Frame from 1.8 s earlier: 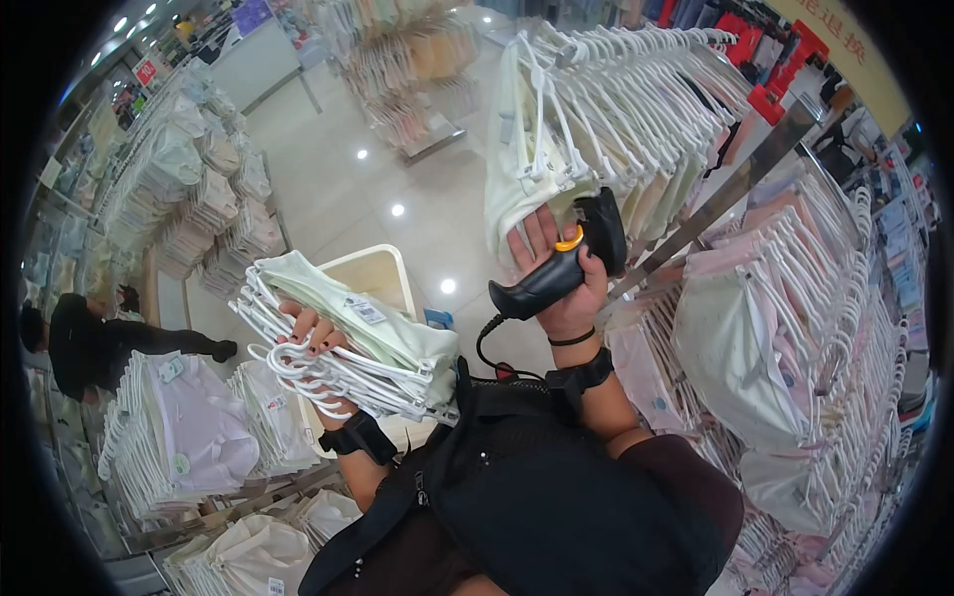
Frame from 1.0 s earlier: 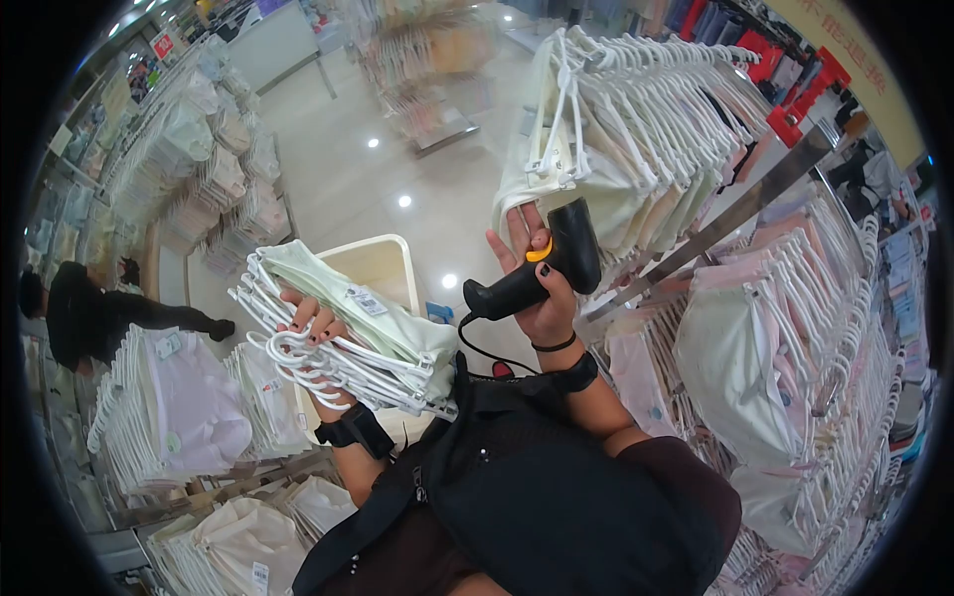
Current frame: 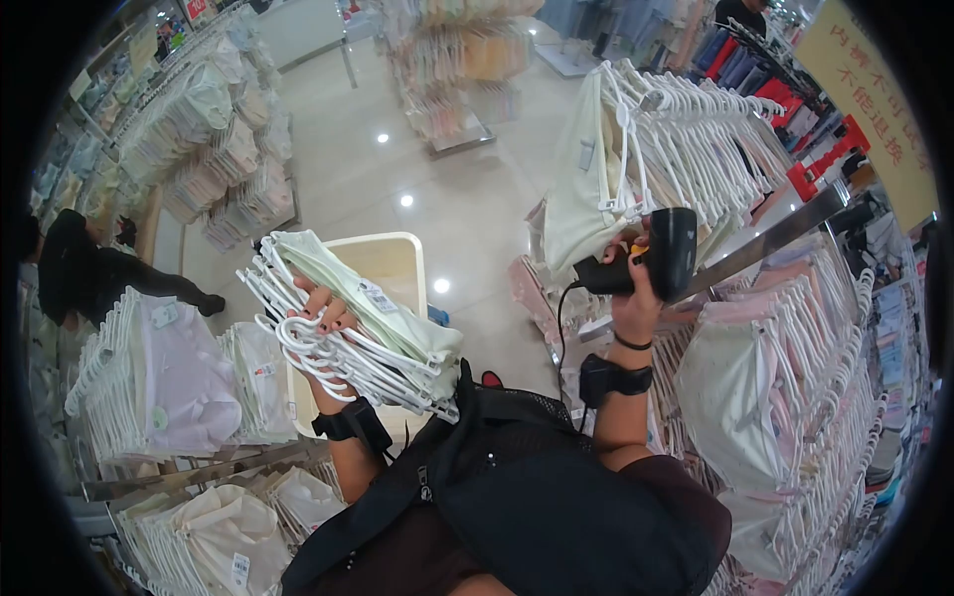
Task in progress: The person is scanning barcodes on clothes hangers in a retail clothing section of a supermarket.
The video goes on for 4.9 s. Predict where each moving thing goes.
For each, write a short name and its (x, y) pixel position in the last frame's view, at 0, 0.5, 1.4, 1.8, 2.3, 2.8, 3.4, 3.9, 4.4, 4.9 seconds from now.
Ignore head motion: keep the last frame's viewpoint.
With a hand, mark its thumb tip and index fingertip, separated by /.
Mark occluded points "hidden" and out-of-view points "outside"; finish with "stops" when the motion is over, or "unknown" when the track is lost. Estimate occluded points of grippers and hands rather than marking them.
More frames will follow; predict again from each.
black barcode scanner: (653, 261) (673, 234) (640, 182) (637, 176) (642, 172) (548, 289) (416, 475) (421, 513) (606, 508) (784, 519)
bundle of underwear on white hangers: (355, 328) (347, 336) (341, 342) (342, 342) (344, 342) (357, 351) (315, 441) (337, 478) (419, 511) (490, 532)
pale green underwear on hangers: (592, 171) (593, 165) (580, 171) (579, 171) (592, 162) (500, 221) (335, 346) (346, 393) (564, 387) (727, 455)
left hand: (290, 312)/(299, 278) (282, 323)/(291, 287) (279, 330)/(288, 296) (280, 329)/(290, 293) (281, 330)/(291, 294) (301, 340)/(323, 302) (291, 428)/(312, 395) (305, 471)/(328, 433) (371, 506)/(401, 468) (438, 532)/(467, 495)
right hand: (626, 261)/(638, 236) (683, 233)/(659, 194) (610, 215)/(621, 182) (629, 183)/(608, 142) (623, 203)/(620, 155) (532, 346)/(524, 264) (435, 502)/(380, 459) (436, 543)/(395, 494) (573, 540)/(598, 487) (752, 547)/(768, 496)

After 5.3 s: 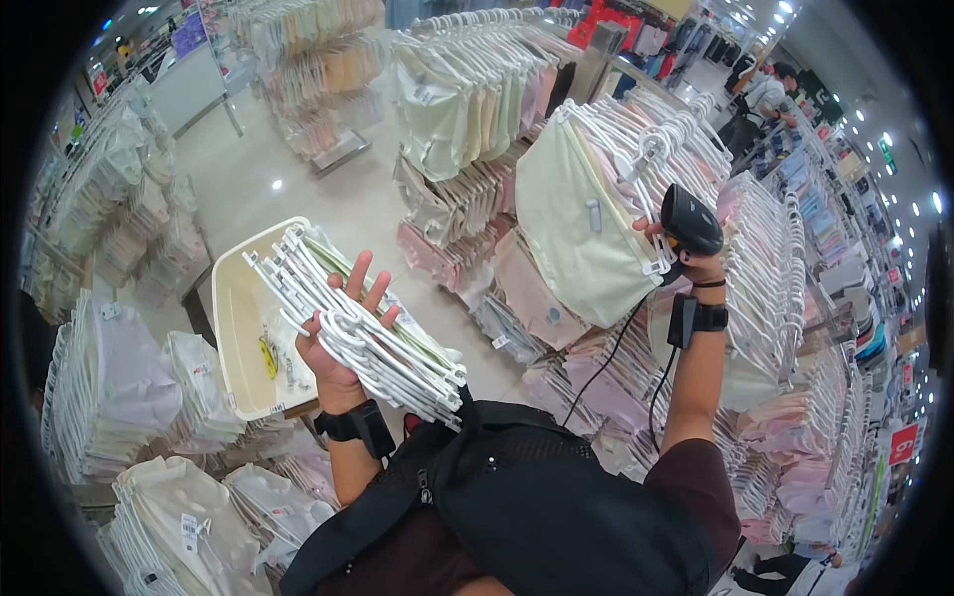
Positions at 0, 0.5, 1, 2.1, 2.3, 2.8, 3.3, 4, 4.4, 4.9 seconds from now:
black barcode scanner: (690, 223) (684, 237) (688, 253) (530, 347) (540, 363) (579, 443) (613, 530) (707, 510) (769, 463) (792, 418)
bundle of underwear on white hangers: (362, 328) (368, 331) (369, 333) (437, 335) (466, 361) (495, 479) (539, 579) (650, 562) (671, 552) (670, 557)
pale green underwear on hangers: hidden hidden hidden hidden hidden hidden hidden (681, 538) (714, 481) (745, 429)
left hand: (316, 323)/(333, 283) (323, 323)/(338, 285) (323, 325)/(341, 283) (421, 315)/(444, 260) (449, 347)/(465, 291) (473, 483)/(474, 407) (530, 591)/(533, 525) (649, 577)/(645, 516) (673, 557)/(672, 502) unknown
right hand: (681, 259)/(660, 218) (673, 273)/(657, 235) (668, 286)/(670, 253) (539, 397)/(510, 335) (552, 403)/(524, 353) (597, 475)/(565, 446) (625, 554)/(595, 527) (706, 528)/(688, 510) (770, 476)/(749, 456) (800, 421)/(776, 405)

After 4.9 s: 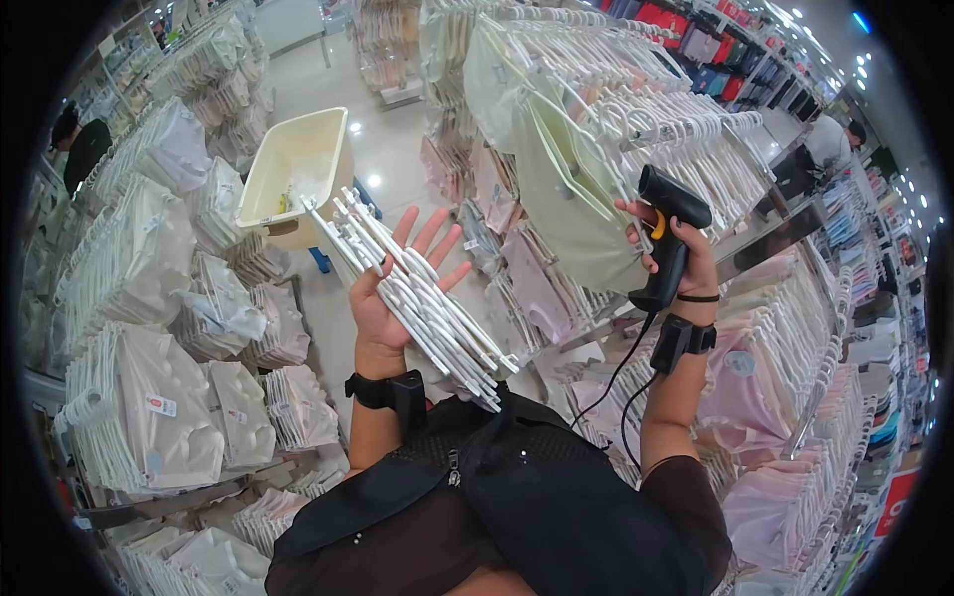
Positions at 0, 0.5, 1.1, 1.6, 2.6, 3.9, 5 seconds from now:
black barcode scanner: (671, 221) (671, 231) (660, 233) (650, 229) (671, 216) (706, 218) (704, 234)
bundle of underwear on white hangers: (419, 300) (413, 305) (411, 312) hidden hidden (387, 292) (385, 284)
pale green underwear on hangers: (574, 194) (551, 201) (558, 194) (558, 187) (598, 192) (603, 205) (597, 192)
right hand: (678, 217)/(638, 195) (679, 231)/(643, 202) (666, 234)/(634, 205) (654, 228)/(622, 204) (664, 229)/(652, 207) (705, 220)/(676, 204) (691, 250)/(688, 220)

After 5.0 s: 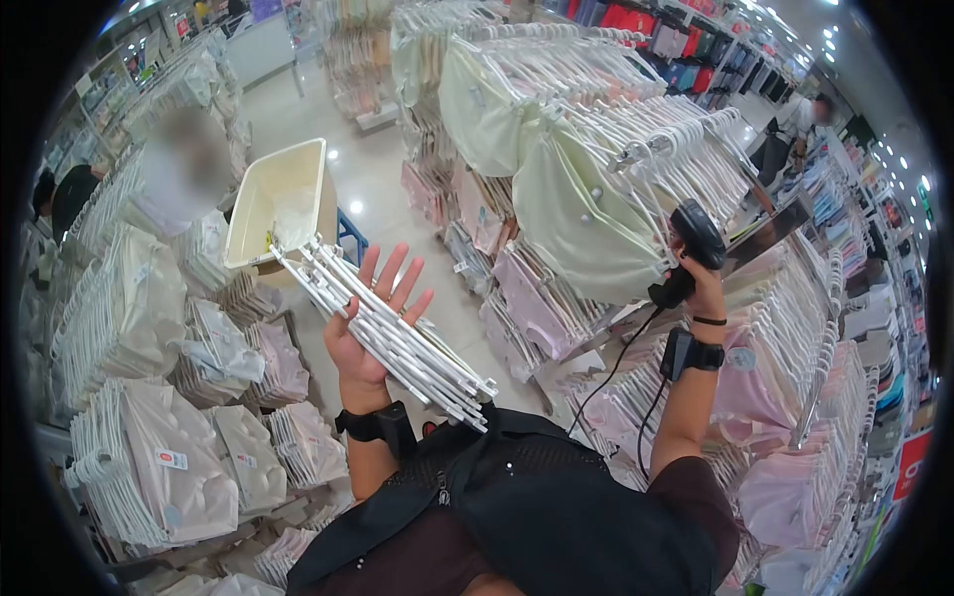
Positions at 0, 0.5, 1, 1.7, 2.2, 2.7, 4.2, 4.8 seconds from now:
black barcode scanner: (695, 243) (579, 291) (533, 301) (660, 206) (668, 208) (559, 309) (730, 254) (484, 341)
bundle of underwear on white hangers: (388, 331) (416, 313) (422, 313) (397, 338) (397, 336) (422, 327) (388, 329) (396, 345)
single pale green underwear on hanger: hidden hidden (483, 320) (585, 219) (583, 220) (587, 232) hidden hidden
left hand: (351, 302)/(377, 245) (392, 279)/(423, 225) (407, 277)/(439, 232) (365, 305)/(396, 250) (361, 303)/(394, 248) (392, 284)/(425, 234) (333, 290)/(364, 235) (355, 301)/(385, 245)
right hand: (683, 260)/(678, 231) (564, 329)/(573, 290) (512, 342)/(509, 304) (636, 230)/(640, 212) (649, 233)/(654, 218) (549, 343)/(563, 306) (691, 259)/(707, 243) (474, 393)/(465, 345)

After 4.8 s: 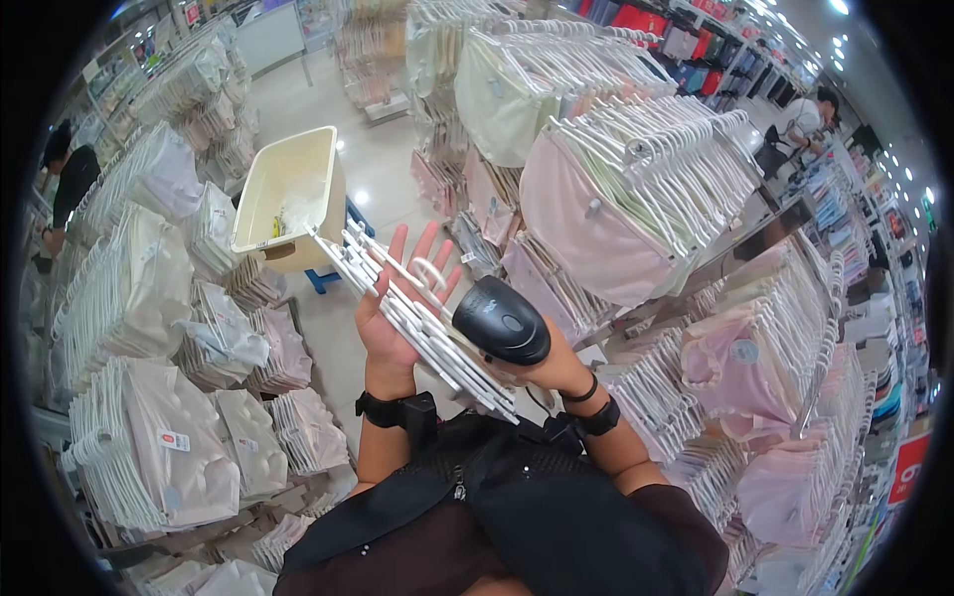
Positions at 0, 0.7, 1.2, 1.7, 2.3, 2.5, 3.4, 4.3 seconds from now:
black barcode scanner: (502, 320) (673, 211) (723, 247) (432, 338) (427, 291) (510, 246) (679, 217) (488, 373)
bundle of underwear on white hangers: (417, 320) (378, 335) (368, 321) (354, 329) (307, 343) (290, 329) (301, 308) (418, 364)
beige underwear on hanger: hidden (576, 222) (553, 216) (553, 216) (553, 216) (553, 216) hidden hidden
pink dotted underwear on hanger: hidden hidden hidden hidden (398, 323) (442, 269) (583, 232) (584, 240)
left hand: (381, 273)/(410, 223) (330, 283)/(369, 230) (316, 279)/(351, 223) (327, 287)/(361, 231) (284, 300)/(321, 257) (263, 284)/(298, 240) (266, 263)/(302, 220) (425, 344)/(432, 286)
right hand: (491, 371)/(484, 324) (646, 237)/(650, 222) (677, 250)/(689, 240) (427, 382)/(420, 337) (405, 331)/(406, 300) (495, 278)/(503, 247) (658, 243)/(665, 227) (463, 417)/(471, 367)

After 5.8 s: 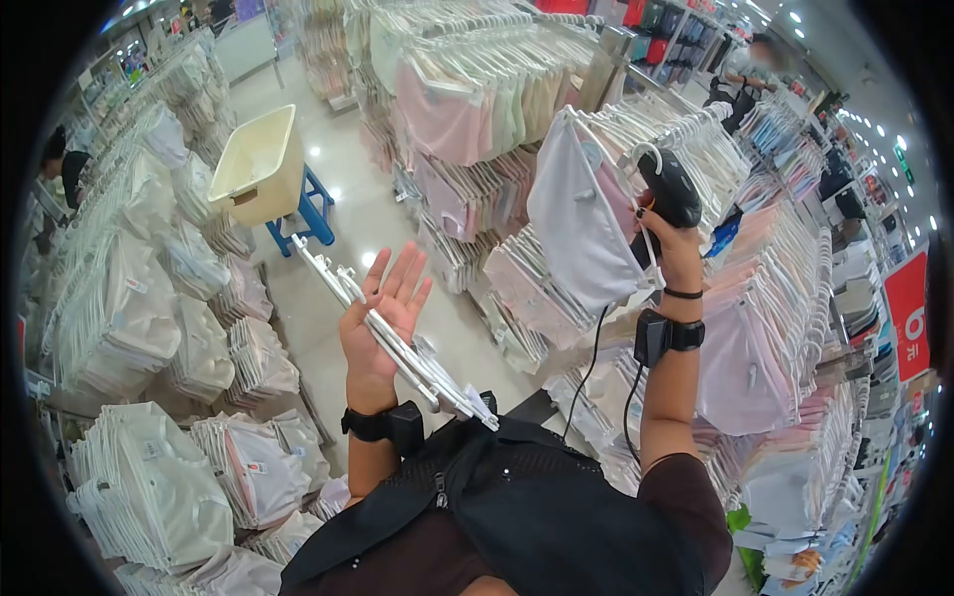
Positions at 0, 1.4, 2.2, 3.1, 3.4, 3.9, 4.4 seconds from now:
black barcode scanner: (668, 191) (685, 186) (688, 319) (481, 371) (486, 373) (629, 257) (666, 207)
bundle of underwear on white hangers: hidden (378, 379) (406, 352) (394, 362) (403, 358) (397, 358) (383, 366)
lavender underwear on hanger: (584, 212) (593, 258) (579, 260) (579, 260) (579, 260) (579, 260) hidden
lavender underwear on hanger: hidden hidden hidden hidden hidden (512, 285) (588, 226)
right hand: (642, 215)/(644, 195) (660, 195)/(667, 178) (651, 333)/(659, 307) (474, 417)/(464, 376) (476, 417)/(470, 369) (604, 287)/(604, 263) (640, 233)/(644, 215)

